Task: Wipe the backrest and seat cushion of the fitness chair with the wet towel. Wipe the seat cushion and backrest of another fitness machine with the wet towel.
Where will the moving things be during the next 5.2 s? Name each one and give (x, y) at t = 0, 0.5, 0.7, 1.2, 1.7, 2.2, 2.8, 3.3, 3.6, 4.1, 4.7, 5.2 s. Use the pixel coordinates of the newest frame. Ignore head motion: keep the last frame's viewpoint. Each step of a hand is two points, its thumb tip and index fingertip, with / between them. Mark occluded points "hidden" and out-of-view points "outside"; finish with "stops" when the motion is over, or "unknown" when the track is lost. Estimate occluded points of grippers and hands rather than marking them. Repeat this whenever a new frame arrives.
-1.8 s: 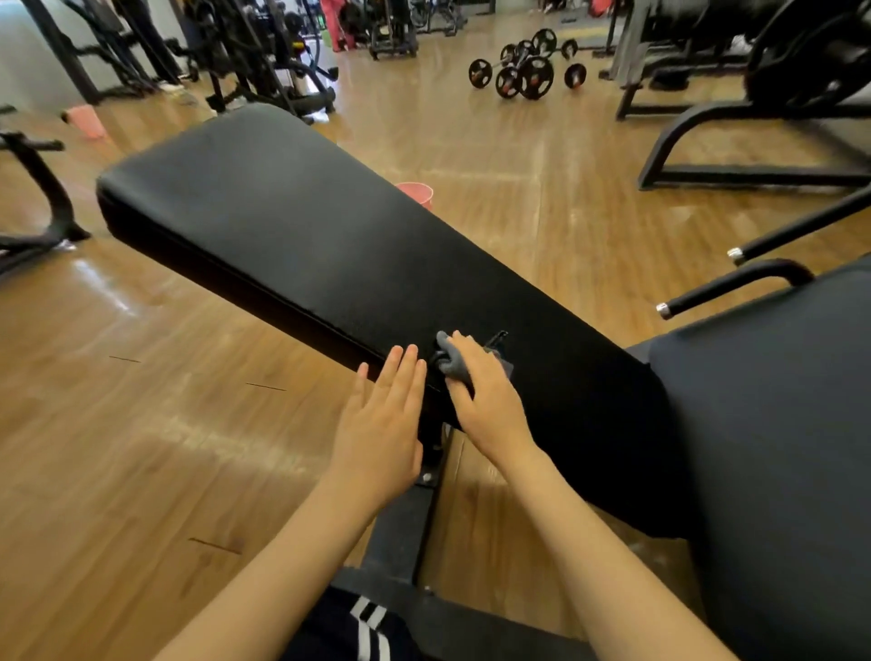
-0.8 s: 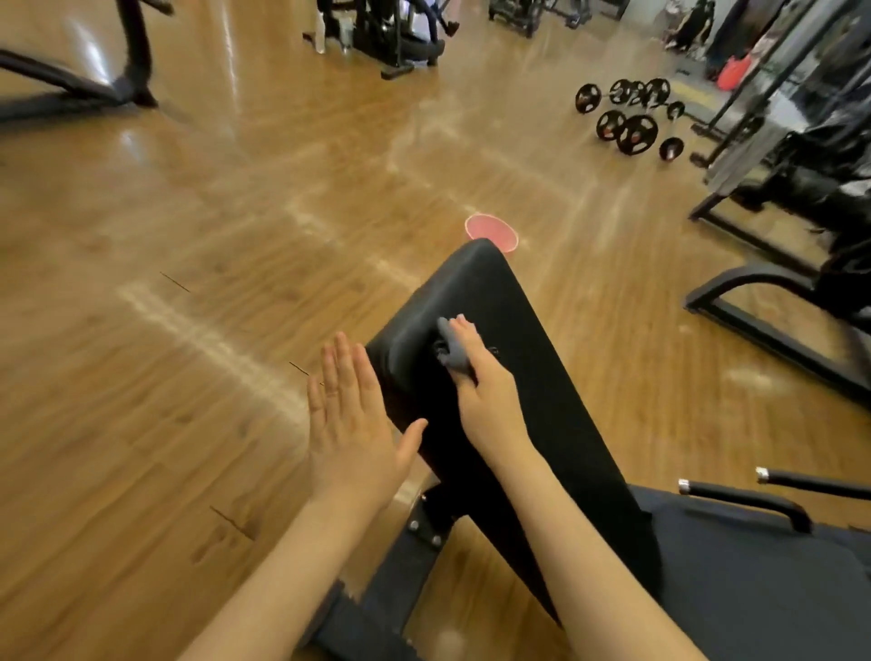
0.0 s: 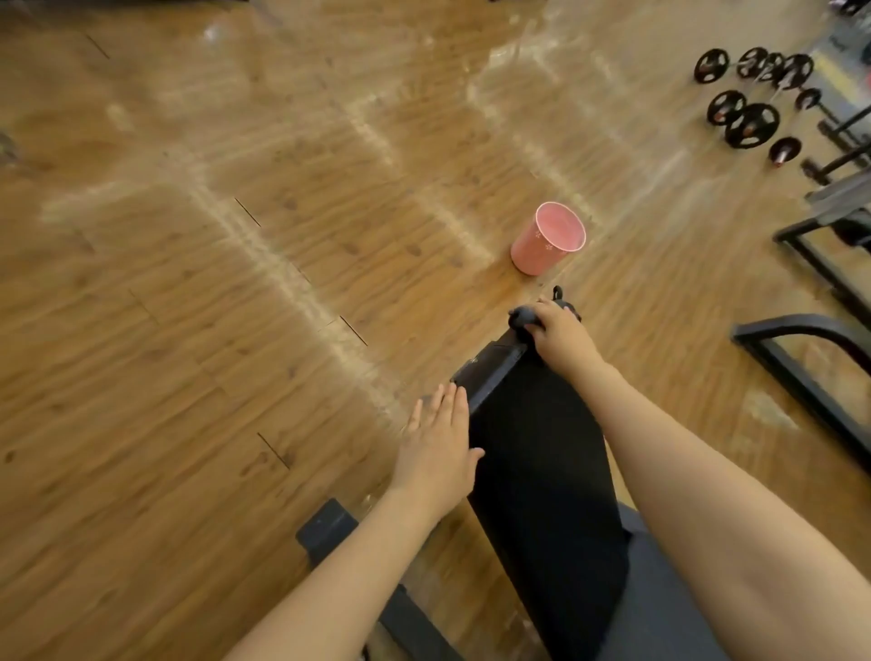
dark gray wet towel: (538, 315) (540, 315) (512, 351) (518, 356) (474, 408) (264, 250) outside outside outside outside outside outside
left hand: (483, 435)/(458, 372) (474, 433)/(453, 369) (474, 436)/(453, 370) (473, 437)/(451, 374) (423, 473)/(389, 412) (203, 263)/(129, 182) outside outside outside outside outside outside
right hand: (534, 324)/(518, 318) (547, 322)/(524, 302) (501, 367)/(481, 344) (488, 384)/(491, 337) (470, 422)/(439, 403) (225, 219)/(228, 188) outside outside outside outside outside outside

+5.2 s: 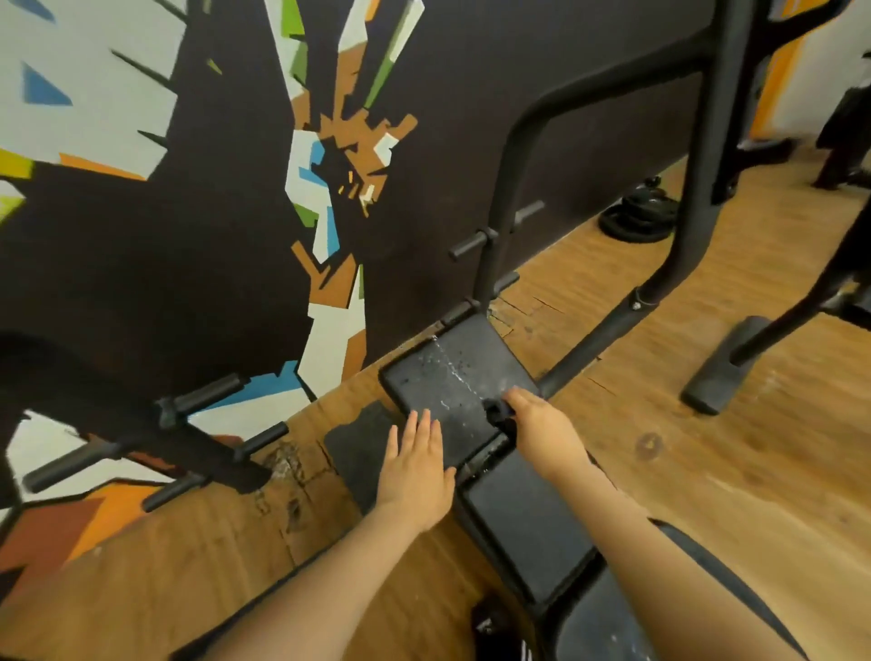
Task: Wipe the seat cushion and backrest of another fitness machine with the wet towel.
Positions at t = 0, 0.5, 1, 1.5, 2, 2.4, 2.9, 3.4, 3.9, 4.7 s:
dark gray wet towel: (506, 416) (440, 337) (405, 348) (408, 349) (393, 355) (458, 324) (470, 317) (479, 323) (431, 363) (432, 350)
left hand: (450, 456)/(434, 407) (408, 389)/(379, 353) (413, 400)/(374, 356) (411, 400)/(362, 360) (411, 401)/(358, 362) (414, 405)/(362, 355) (413, 403)/(376, 350) stops
right hand: (518, 424)/(500, 408) (441, 365)/(425, 344) (393, 366)/(391, 360) (395, 361)/(389, 354) (387, 371)/(377, 362) (451, 340)/(439, 329) (474, 326)/(458, 299) (483, 335)/(466, 305) (431, 391)/(416, 358) (443, 366)/(412, 337)

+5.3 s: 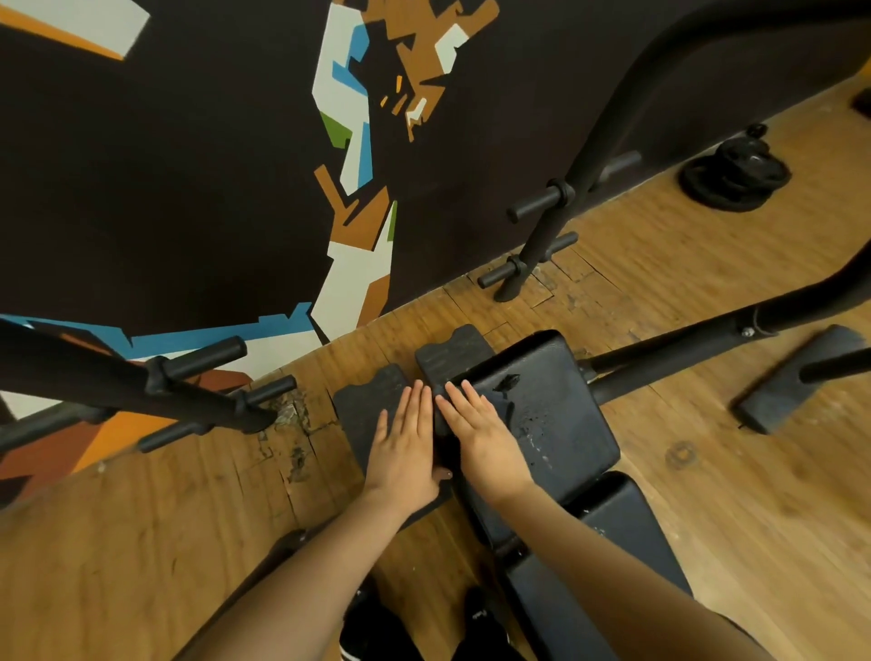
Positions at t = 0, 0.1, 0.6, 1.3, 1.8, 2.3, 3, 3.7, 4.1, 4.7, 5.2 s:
dark gray wet towel: (474, 410) (473, 411) (493, 429) (482, 446) (497, 451) (547, 444) (526, 460) (499, 507) (620, 463) (583, 394) (602, 443)
left hand: (450, 461)/(422, 380) (449, 460)/(421, 380) (453, 462)/(423, 378) (449, 461)/(426, 378) (456, 472)/(423, 380) (464, 468)/(436, 383) stops
right hand: (450, 448)/(443, 393) (445, 443)/(435, 391) (489, 455)/(460, 433) (462, 469)/(441, 438) (488, 476)/(463, 449) (542, 469)/(527, 418) (527, 473)/(501, 452) (485, 534)/(459, 504) (623, 493)/(603, 436) (580, 413)/(567, 367) (605, 475)/(588, 416)

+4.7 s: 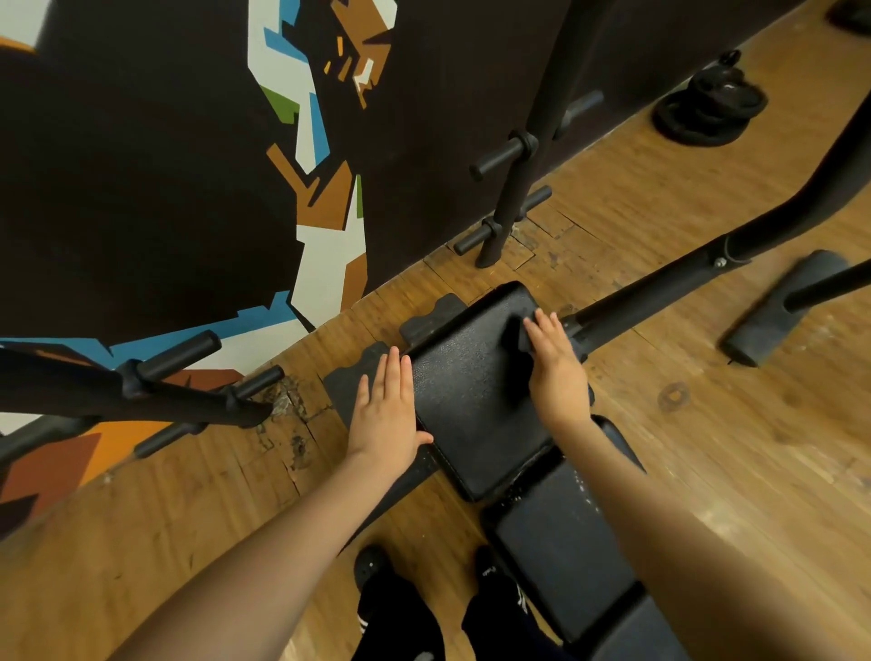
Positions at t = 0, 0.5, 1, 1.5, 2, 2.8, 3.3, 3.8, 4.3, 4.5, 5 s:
dark gray wet towel: (547, 339) (572, 386) (536, 340) (501, 309) (567, 410) (550, 426) (476, 357) (479, 376) (498, 436) (476, 412) (469, 433)
left hand: (436, 427)/(400, 347) (433, 424)/(397, 349) (431, 423)/(397, 349) (432, 424)/(398, 349) (432, 425)/(397, 350) (432, 425)/(396, 350) (431, 424)/(397, 349) (433, 423)/(392, 350) (431, 440)/(383, 358) stops
right hand: (546, 359)/(528, 315) (577, 417)/(556, 361) (536, 370)/(517, 326) (504, 333)/(477, 287) (563, 457)/(542, 396) (558, 460)/(520, 413) (485, 384)/(448, 345) (491, 405)/(453, 365) (505, 461)/(463, 429) (490, 432)/(451, 397) (476, 456)/(438, 423)

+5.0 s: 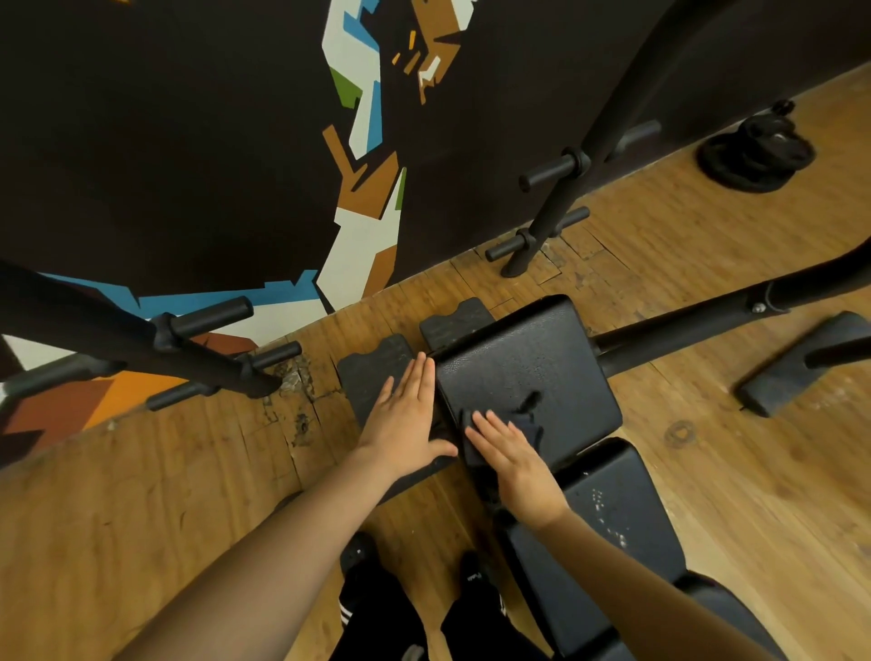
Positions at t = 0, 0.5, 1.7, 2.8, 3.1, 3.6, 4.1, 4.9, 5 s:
dark gray wet towel: (499, 436) (487, 402) (501, 324) (579, 309) (618, 383) (617, 392) (589, 330) (607, 375) (610, 380)
left hand: (462, 441)/(428, 349) (443, 420)/(428, 349) (491, 391)/(448, 320) (530, 369)/(532, 308) stops
right hand: (503, 460)/(470, 421) (470, 429)/(454, 391) (472, 340)/(468, 330) (575, 313)/(572, 303) (610, 387)/(611, 391) (605, 396)/(600, 390) (576, 334)/(580, 312) (600, 374)/(594, 368) (604, 380)/(597, 378)

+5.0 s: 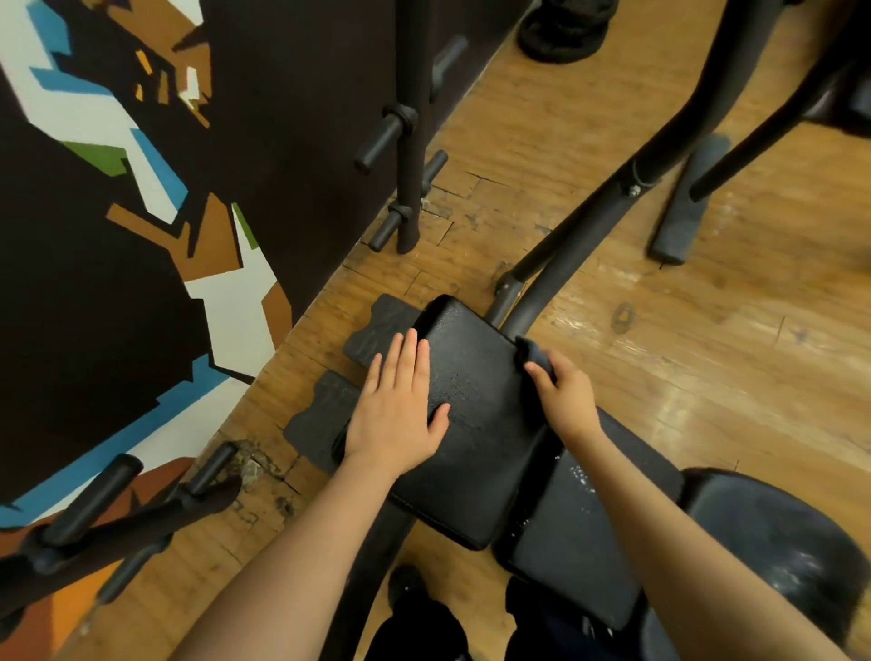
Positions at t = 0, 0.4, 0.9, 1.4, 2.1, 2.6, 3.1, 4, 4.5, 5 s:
dark gray wet towel: (533, 358) (559, 381) (549, 428) (516, 486) (513, 500) (532, 455) (472, 472) (354, 453) (354, 448) (386, 466)
left hand: (448, 397)/(418, 333) (449, 398)/(421, 331) (450, 397)/(422, 329) (449, 397)/(421, 331) (415, 434)/(392, 374) (409, 485)/(363, 427) (398, 496)/(342, 455) (413, 570)/(321, 525) (406, 548)/(309, 495) (371, 516)/(310, 478)
right hand: (528, 361)/(520, 364) (553, 381)/(562, 362) (544, 426)/(544, 416) (508, 494)/(520, 473) (503, 509)/(514, 490) (521, 463)/(524, 454) (470, 444)/(461, 461) (388, 513)/(355, 485) (402, 495)/(372, 478) (414, 520)/(389, 498)

